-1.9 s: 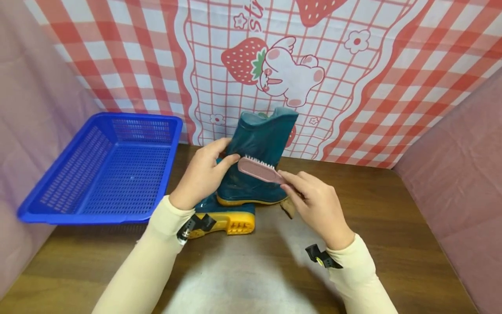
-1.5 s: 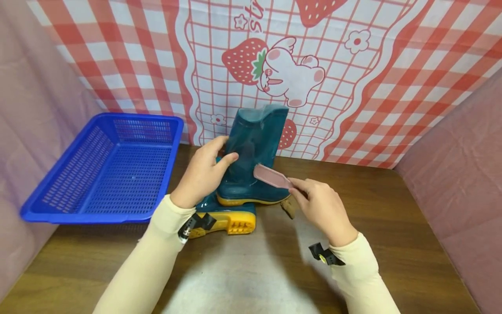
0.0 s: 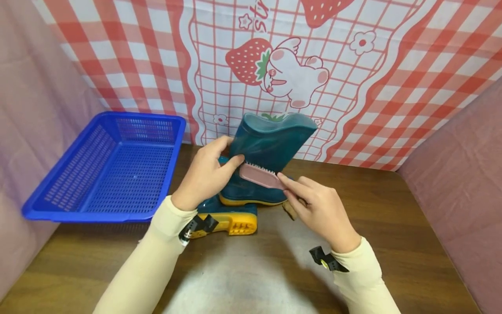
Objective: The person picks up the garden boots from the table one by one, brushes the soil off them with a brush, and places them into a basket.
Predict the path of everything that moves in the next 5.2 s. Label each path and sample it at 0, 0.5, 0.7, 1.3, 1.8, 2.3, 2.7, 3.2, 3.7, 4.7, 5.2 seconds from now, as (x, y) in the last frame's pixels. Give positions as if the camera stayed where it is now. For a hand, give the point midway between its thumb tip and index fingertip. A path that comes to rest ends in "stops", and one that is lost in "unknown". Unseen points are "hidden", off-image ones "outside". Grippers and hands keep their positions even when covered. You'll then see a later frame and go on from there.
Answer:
pink cleaning brush: (264, 178) (271, 180) (266, 176) (272, 179) (268, 175) (268, 175) (275, 182) (266, 174) (273, 180) (267, 182) (264, 180)
right hand: (284, 184) (289, 186) (285, 183) (289, 185) (291, 185) (290, 187) (296, 191) (293, 187) (295, 192) (285, 188) (284, 187)

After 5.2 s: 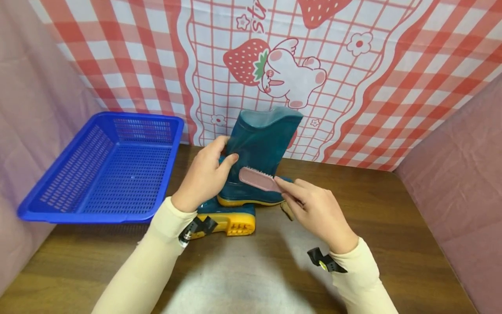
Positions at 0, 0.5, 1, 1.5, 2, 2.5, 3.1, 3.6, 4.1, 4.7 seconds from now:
pink cleaning brush: (262, 181) (262, 178) (267, 181) (260, 181) (271, 183) (263, 182) (264, 181) (279, 180) (256, 184) (274, 181)
right hand: (282, 188) (281, 186) (285, 189) (282, 187) (287, 191) (282, 189) (284, 191) (293, 189) (279, 193) (290, 192)

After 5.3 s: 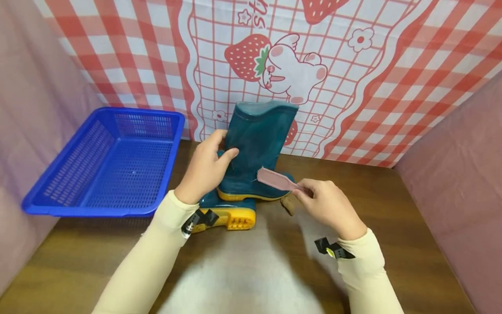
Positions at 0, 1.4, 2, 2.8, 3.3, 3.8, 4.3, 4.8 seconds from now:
teal rubber boot with yellow sole: (253, 152) (189, 113) (99, 86) (111, 126) (116, 145) (102, 144) stops
pink cleaning brush: (279, 181) (320, 166) (316, 169) (318, 168) (315, 165) (304, 159) (296, 167) (292, 171)
left hand: (241, 143) (158, 95) (57, 76) unknown
right hand: (297, 193) (332, 184) (326, 184) (328, 184) (325, 180) (318, 175) (312, 181) (309, 185)

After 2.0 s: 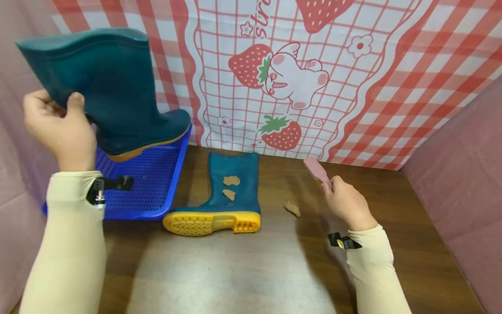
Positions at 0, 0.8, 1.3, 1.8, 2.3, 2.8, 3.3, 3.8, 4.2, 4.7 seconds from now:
teal rubber boot with yellow sole: (114, 98) (124, 134) (129, 152) (116, 150) stops
teal rubber boot with yellow sole: (228, 200) (228, 200) (228, 200) (228, 200) (228, 200) (228, 200) (243, 200) (241, 200) (244, 200) (247, 195)
pink cleaning brush: (319, 172) (321, 171) (318, 168) (307, 163) (299, 170) (295, 174) (297, 177) (298, 179) stops
right hand: (330, 187) (332, 186) (329, 183) (321, 178) (315, 184) (311, 187) (314, 189) stops

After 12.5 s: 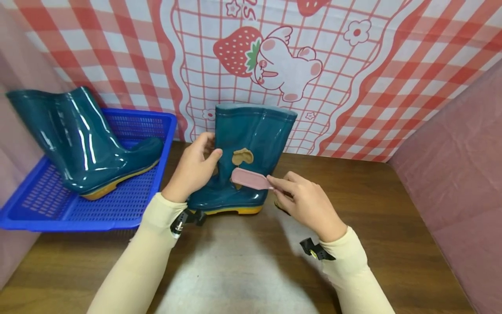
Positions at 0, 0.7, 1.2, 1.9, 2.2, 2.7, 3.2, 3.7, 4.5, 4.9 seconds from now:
teal rubber boot with yellow sole: (242, 165) (233, 161) (234, 161) (235, 161) (235, 161) (236, 161) (239, 162) stops
pink cleaning brush: (254, 181) (255, 180) (251, 182) (261, 191) (263, 189) (259, 183) (251, 179) (260, 179) (250, 160) (259, 163)
right hand: (273, 186) (276, 185) (269, 188) (279, 195) (280, 192) (276, 188) (272, 185) (279, 185) (270, 169) (277, 172)

